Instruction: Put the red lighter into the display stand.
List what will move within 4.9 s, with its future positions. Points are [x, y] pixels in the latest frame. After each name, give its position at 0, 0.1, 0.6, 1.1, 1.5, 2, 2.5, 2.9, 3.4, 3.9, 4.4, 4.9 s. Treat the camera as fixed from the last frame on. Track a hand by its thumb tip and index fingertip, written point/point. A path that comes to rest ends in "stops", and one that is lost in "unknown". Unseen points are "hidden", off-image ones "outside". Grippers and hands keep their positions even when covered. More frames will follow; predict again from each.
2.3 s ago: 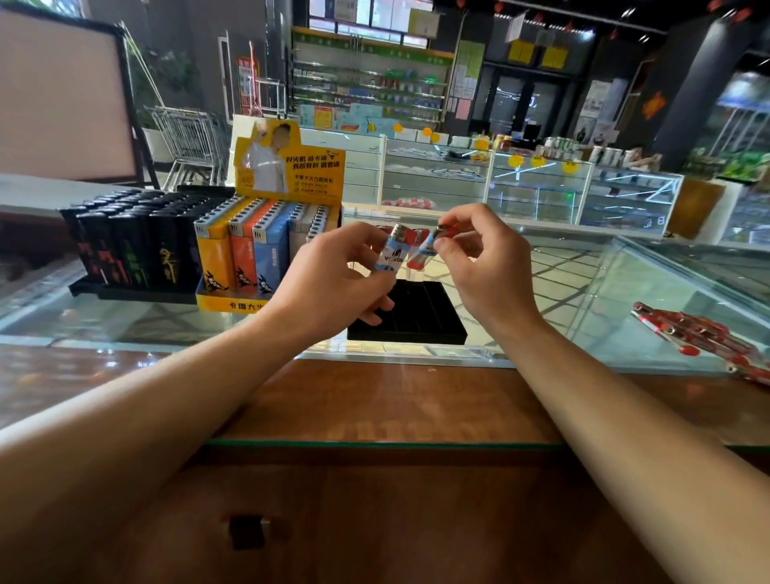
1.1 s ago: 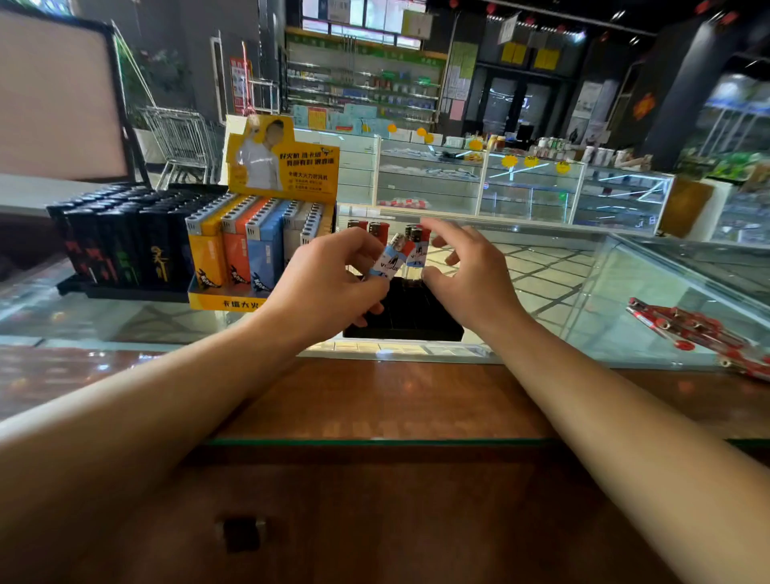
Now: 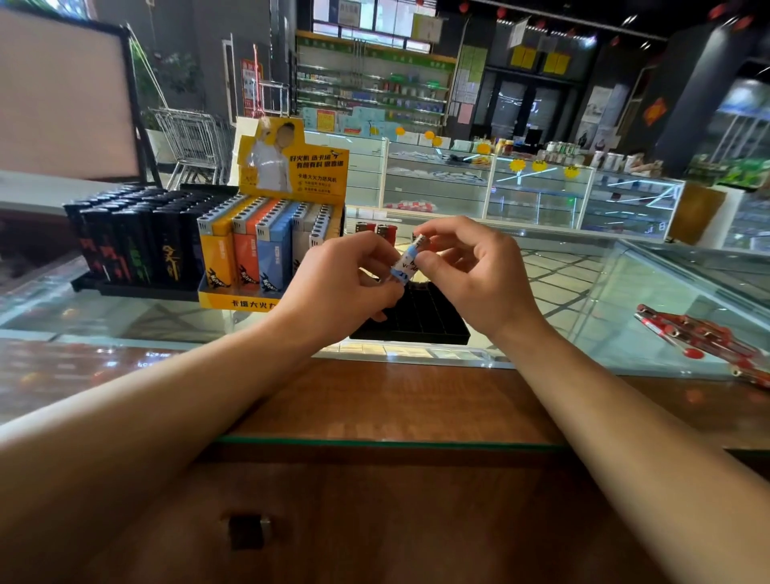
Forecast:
blue patterned lighter: [408, 260] [414, 254] [430, 258] [422, 257] stops
left hand: [400, 286]/[400, 264] [403, 279]/[400, 260] [410, 283]/[408, 239] [409, 288]/[401, 232] [407, 288]/[399, 226] [406, 285]/[398, 224] [518, 283]/[508, 219] [706, 346]/[704, 286] outside [699, 410]/[690, 366] [672, 400]/[646, 322] [580, 355]/[585, 327]
right hand: [416, 250]/[412, 231] [428, 242]/[424, 222] [446, 243]/[439, 227] [430, 257]/[428, 233] [419, 264]/[433, 216] [409, 268]/[430, 214] [537, 297]/[556, 244] outside outside [760, 385]/[745, 333] [705, 377]/[701, 325] [683, 382]/[673, 331]

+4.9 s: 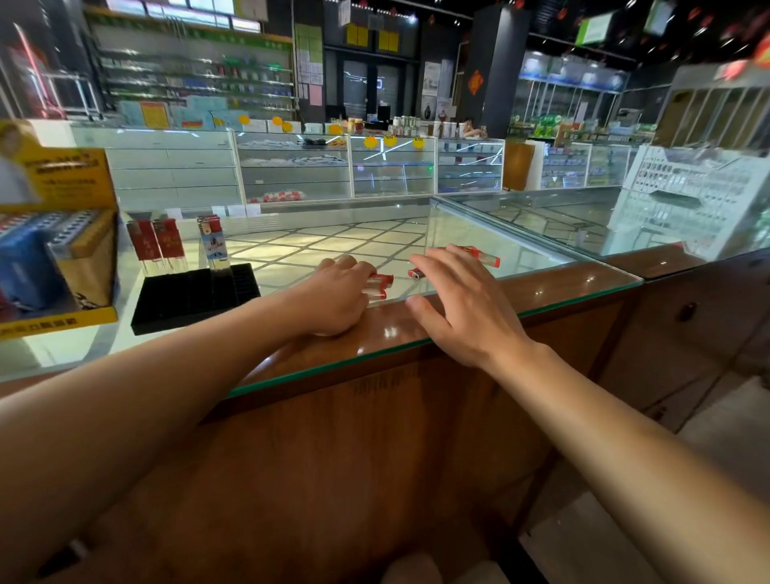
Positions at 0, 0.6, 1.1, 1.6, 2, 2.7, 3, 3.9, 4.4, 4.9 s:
red and clear lighter: hidden hidden [261, 277] [175, 270] [109, 261] [122, 248] [123, 249] hidden hidden hidden
red and clear lighter: hidden hidden [243, 273] [117, 260] [35, 252] [31, 236] [40, 240] [58, 251] [51, 254] [99, 254]
red and clear lighter: hidden hidden [224, 272] [88, 263] outside outside outside [14, 257] outside [24, 249]
left hand: [362, 294]/[370, 271] [356, 359]/[367, 311] [250, 297]/[271, 295] [144, 279]/[150, 282] [57, 254]/[72, 267] [46, 261]/[38, 256] [51, 263]/[43, 258] [68, 274]/[48, 259] [48, 261]/[34, 262] [46, 252]/[44, 249]
right hand: [411, 293]/[415, 258] [368, 300]/[373, 264] [278, 258]/[269, 239] [194, 251]/[188, 219] [147, 237]/[142, 220] [133, 227]/[124, 213] [138, 229]/[134, 219] [57, 238]/[50, 222] [58, 268]/[58, 238] [105, 224]/[99, 205]

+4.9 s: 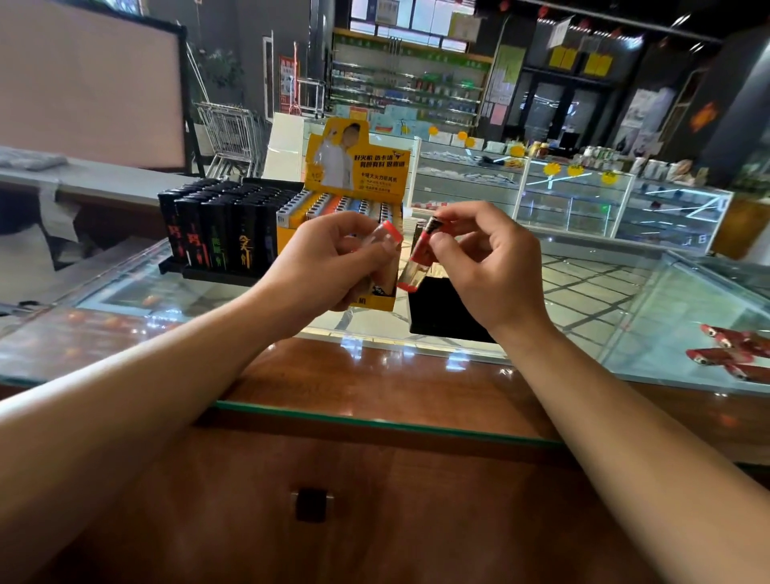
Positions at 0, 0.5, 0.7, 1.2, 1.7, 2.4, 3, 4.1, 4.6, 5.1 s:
red and clear lighter: [420, 255] [448, 238] [441, 251] [439, 256] [440, 250] hidden hidden [442, 256] hidden hidden
red and clear lighter: [379, 240] [379, 240] [383, 239] [383, 243] [383, 244] [375, 254] [391, 253] [419, 232] [426, 247] [424, 252]
left hand: [392, 245]/[391, 242] [377, 252]/[383, 241] [377, 253]/[384, 240] [382, 252]/[388, 242] [386, 254]/[389, 243] [396, 266]/[386, 240] [392, 271]/[402, 238] [389, 246]/[390, 234] [404, 271]/[398, 220] [407, 284]/[397, 221]
right hand: [436, 230]/[437, 212] [465, 220]/[467, 210] [455, 234]/[455, 219] [451, 239]/[454, 221] [440, 255]/[449, 219] [400, 250]/[399, 237] [409, 245]/[411, 226] [453, 217]/[444, 197] [448, 232]/[438, 212] [437, 248]/[431, 223]

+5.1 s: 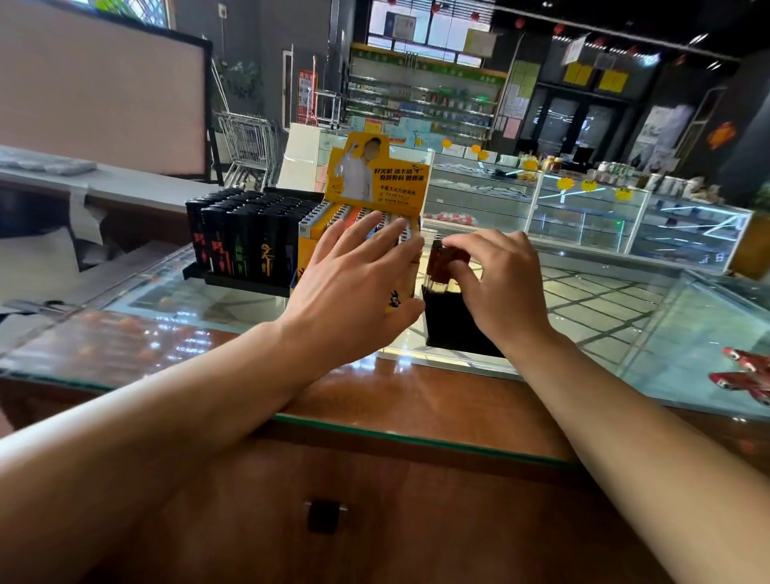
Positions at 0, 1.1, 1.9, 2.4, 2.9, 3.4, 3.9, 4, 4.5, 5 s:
left hand: [425, 297]/[416, 235] [709, 350]/[682, 273] outside [745, 405]/outside [664, 351]/[666, 337] outside [752, 381]/[760, 357] outside/[755, 366] [707, 508]/[735, 413] [626, 461]/[711, 440]
right hand: [454, 261]/[449, 237] [718, 380]/[728, 327] outside outside outside outside outside outside outside [710, 413]/[702, 364]

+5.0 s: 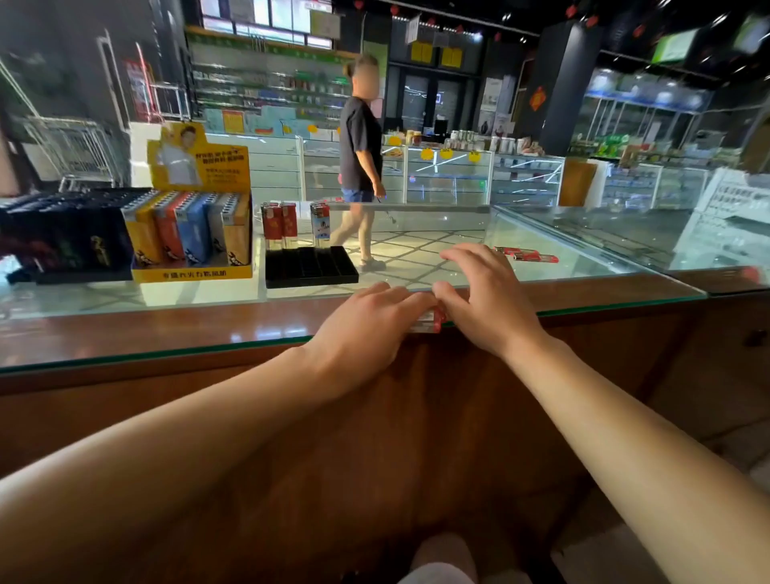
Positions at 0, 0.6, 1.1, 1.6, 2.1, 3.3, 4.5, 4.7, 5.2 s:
red and clear lighter: hidden [344, 233] [291, 242] [292, 236] [308, 239] [286, 225] hidden hidden hidden
red and clear lighter: hidden [286, 220] [236, 209] [248, 210] [253, 210] [257, 209] [245, 223] [243, 218] [244, 224]
red and clear lighter: hidden [275, 221] [222, 209] [234, 209] [241, 208] [234, 205] [225, 213] [208, 192] [214, 196]
left hand: [400, 322]/[439, 292] [313, 232]/[320, 239] [263, 230]/[256, 226] [267, 217]/[267, 224] [256, 202]/[257, 228] [262, 212]/[249, 207] [255, 234]/[236, 218] [237, 229]/[222, 203] [244, 222]/[227, 205]
right hand: [438, 277]/[441, 252] [359, 220]/[359, 221] [305, 252]/[303, 235] [293, 247]/[280, 207] [307, 225]/[302, 200] [289, 221]/[288, 204] [260, 216]/[258, 210] [262, 222]/[265, 225] [231, 248]/[254, 209]

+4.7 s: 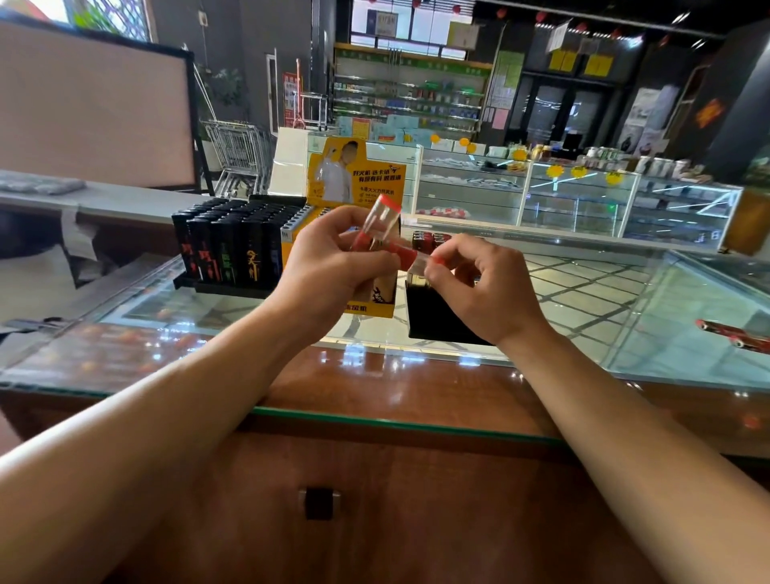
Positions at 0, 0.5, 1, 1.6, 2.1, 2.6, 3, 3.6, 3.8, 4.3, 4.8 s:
red and clear lighter: [405, 256] [406, 264] [451, 267] [415, 265] [438, 260] [422, 265] [419, 261] hidden hidden hidden [419, 260]
red and clear lighter: [375, 224] [379, 228] [374, 228] [371, 229] [370, 234] [373, 236] [384, 241] [397, 242] [401, 253] [409, 256] [457, 249]
left hand: [397, 269]/[387, 238] [406, 261]/[389, 239] [391, 237]/[396, 248] [387, 239]/[388, 248] [380, 246]/[385, 254] [380, 244]/[394, 230] [391, 248]/[386, 234] [399, 261]/[392, 242] [403, 260]/[403, 236] [395, 251]/[410, 240] [393, 243]/[399, 227]
right hand: [424, 263]/[426, 267] [386, 291]/[421, 249] [434, 261]/[435, 228] [429, 262]/[426, 253] [458, 244]/[459, 228] [427, 254]/[431, 233] [432, 263]/[428, 232] [404, 275]/[414, 271] [402, 273]/[410, 269] [426, 258]/[415, 226] [480, 228]/[469, 215]

